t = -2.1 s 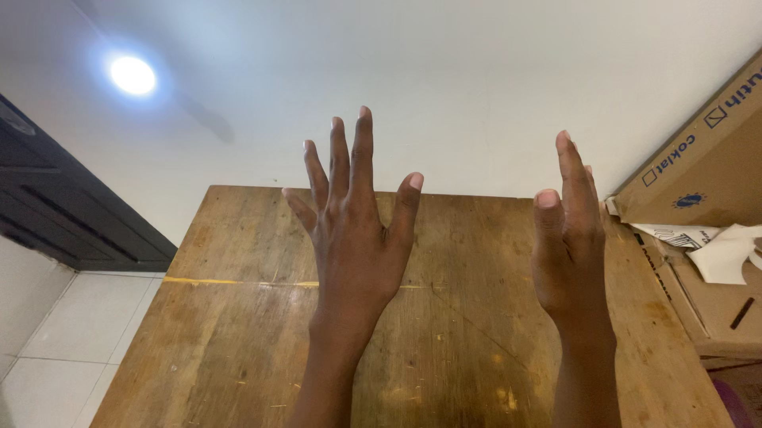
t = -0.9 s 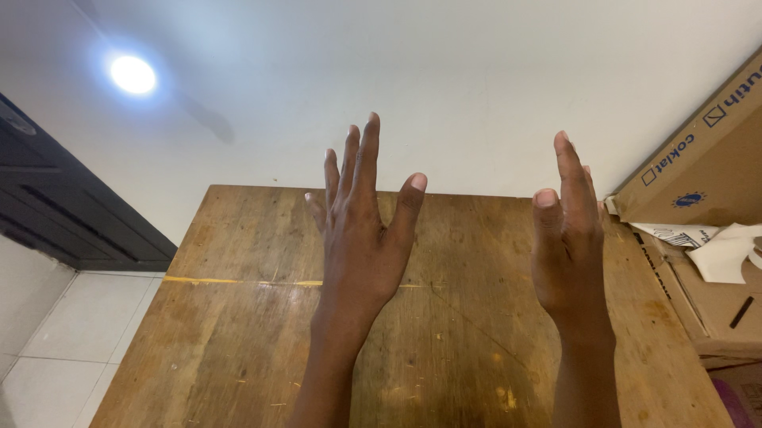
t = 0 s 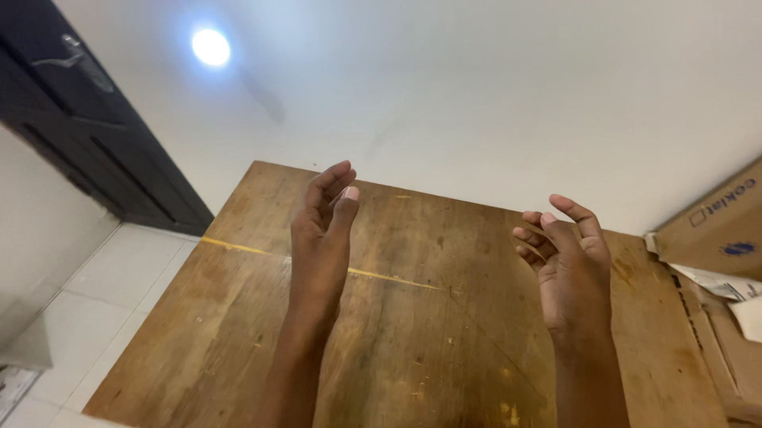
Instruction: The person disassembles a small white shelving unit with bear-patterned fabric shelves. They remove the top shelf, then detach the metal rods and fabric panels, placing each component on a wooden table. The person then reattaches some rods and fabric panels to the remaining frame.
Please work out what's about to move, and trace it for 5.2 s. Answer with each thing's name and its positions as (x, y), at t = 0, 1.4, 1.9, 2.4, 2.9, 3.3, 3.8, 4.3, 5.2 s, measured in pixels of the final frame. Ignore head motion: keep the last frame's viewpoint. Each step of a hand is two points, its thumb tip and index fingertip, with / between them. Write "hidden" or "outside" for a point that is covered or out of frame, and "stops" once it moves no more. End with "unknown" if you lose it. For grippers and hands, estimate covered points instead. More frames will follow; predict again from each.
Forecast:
left hand: (354, 186)/(347, 162) outside unknown
right hand: (547, 216)/(553, 199) outside outside outside outside outside outside outside outside

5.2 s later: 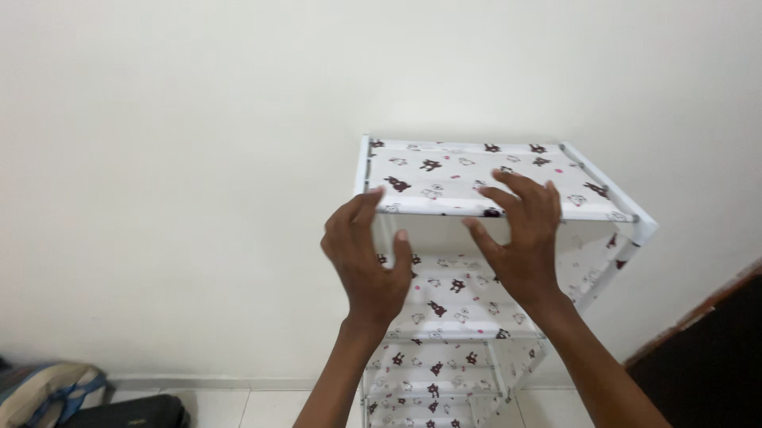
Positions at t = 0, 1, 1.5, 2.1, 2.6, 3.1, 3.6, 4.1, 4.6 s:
bear-patterned fabric shelf panel: (482, 177) (432, 168) (435, 163) (407, 174) (398, 193) (375, 202) (374, 199) (371, 197) (370, 209)
white plastic side bracket: (362, 166) (346, 166) (359, 173) (311, 177) (293, 200) (272, 201) (274, 189) (270, 191) (272, 209)
left hand: (400, 235)/(377, 192) (583, 215)/(595, 208) (600, 179)/(607, 178) (530, 141)/(522, 142) (502, 141)/(483, 146) (490, 165)/(473, 165) (481, 163)/(475, 160) (486, 149)/(473, 143) (483, 155)/(460, 166)
right hand: (467, 224)/(486, 191) (583, 221)/(590, 226) (581, 223)/(585, 224) (579, 222)/(558, 221) (518, 176)/(513, 169) (472, 176)/(468, 175) (478, 181)/(475, 184) (476, 186)/(475, 185) (470, 181)/(467, 185)

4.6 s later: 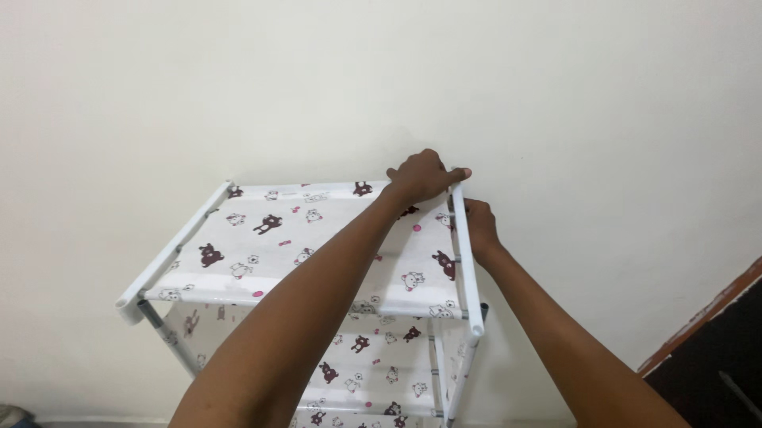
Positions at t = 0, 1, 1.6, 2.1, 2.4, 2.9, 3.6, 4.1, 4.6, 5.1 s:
bear-patterned fabric shelf panel: (316, 240) (417, 275) (427, 283) (438, 275) (431, 276) (435, 267) (444, 261) (433, 277) (446, 281) (421, 293)
white plastic side bracket: (180, 239) (286, 264) (329, 270) (329, 277) (331, 277) (332, 286) (343, 290) (350, 297) (354, 298) (317, 291)
left hand: (464, 180)/(438, 190) (275, 216)/(302, 221) (320, 223)/(330, 221) (318, 233)/(322, 240) (316, 231)/(322, 239) (306, 232)/(313, 235) (311, 234)/(314, 239) (309, 230)/(317, 233) (306, 212)/(318, 211) (324, 240)/(342, 232)
right hand: (450, 209)/(447, 213) (288, 194)/(319, 199) (318, 210)/(343, 220) (315, 216)/(340, 225) (314, 214)/(341, 224) (306, 211)/(336, 223) (305, 213)/(337, 222) (303, 212)/(332, 215) (325, 208)/(357, 216) (410, 214)/(448, 169)

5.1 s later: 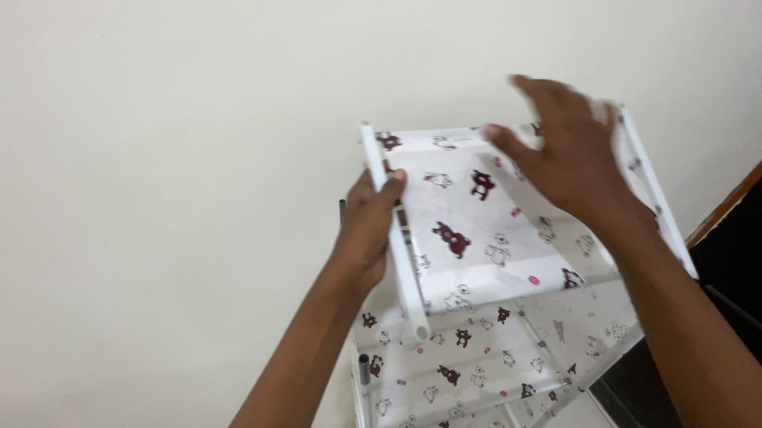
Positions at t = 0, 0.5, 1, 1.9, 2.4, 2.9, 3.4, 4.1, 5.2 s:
bear-patterned fabric shelf panel: (524, 212) (638, 229) outside outside hidden hidden hidden hidden hidden
white plastic side bracket: (394, 228) (467, 234) (614, 188) outside hidden hidden hidden outside hidden
left hand: (403, 173)/(407, 165) (496, 188)/(464, 164) (638, 205)/(599, 191) outside unknown
right hand: (491, 136)/(520, 85) outside outside unknown

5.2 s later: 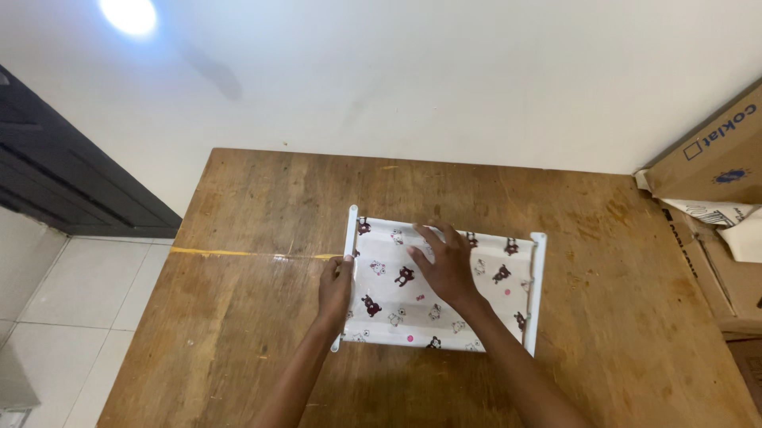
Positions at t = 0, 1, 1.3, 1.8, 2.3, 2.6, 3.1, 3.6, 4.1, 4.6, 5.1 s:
bear-patterned fabric shelf panel: (441, 285) (460, 297) (465, 290) (458, 280) (458, 279) (461, 268) (455, 268) (456, 275) (455, 273) (460, 284) (459, 265)
white plastic side bracket: (346, 273) (358, 290) (358, 284) (368, 274) (372, 272) (372, 254) (376, 255) (372, 270) (367, 268) (370, 261) (372, 260)
left hand: (349, 259)/(356, 266) (383, 227)/(379, 234) (384, 229)/(362, 224) (372, 267)/(376, 260) (377, 244)/(376, 254) (384, 233)/(382, 236) (391, 225)/(391, 228) (382, 248)/(383, 241) (381, 247)/(378, 242) (375, 256)/(376, 265) (377, 266)/(378, 265)
right hand: (412, 250)/(419, 228) (384, 236)/(385, 235) (382, 231)/(383, 227) (377, 262)/(376, 245) (384, 253)/(382, 246) (387, 236)/(385, 233) (387, 232)/(386, 226) (383, 248)/(381, 243) (383, 251)/(382, 246) (384, 251)/(385, 238) (383, 283)/(380, 269)

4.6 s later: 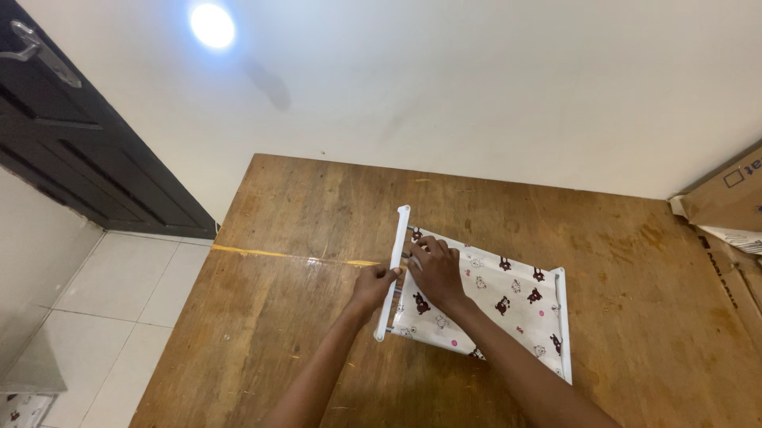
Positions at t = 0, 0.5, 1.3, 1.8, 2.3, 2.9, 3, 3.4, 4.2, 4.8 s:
bear-patterned fabric shelf panel: (482, 301) (481, 281) (478, 269) (480, 294) (482, 299) (487, 290) (486, 290) (480, 294) (488, 293) (488, 293)
white plastic side bracket: (393, 272) (396, 272) (393, 256) (394, 263) (403, 257) (408, 258) (409, 255) (406, 256) (360, 239) (308, 189)
left hand: (398, 268)/(398, 277) (400, 278)/(401, 277) (403, 275)/(405, 271) (403, 285)/(397, 278) (398, 294)/(396, 297) (410, 315)/(408, 312) (412, 313)/(409, 312) (410, 318)/(410, 310) (349, 269)/(345, 268) (257, 191)/(254, 194)
right hand: (408, 263)/(410, 251) (406, 296)/(404, 281) (406, 278)/(407, 267) (405, 287)/(403, 277) (404, 326)/(402, 303) (408, 316)/(410, 313) (410, 314)/(411, 313) (410, 318)/(400, 309) (397, 278)/(412, 253) (358, 188)/(366, 189)

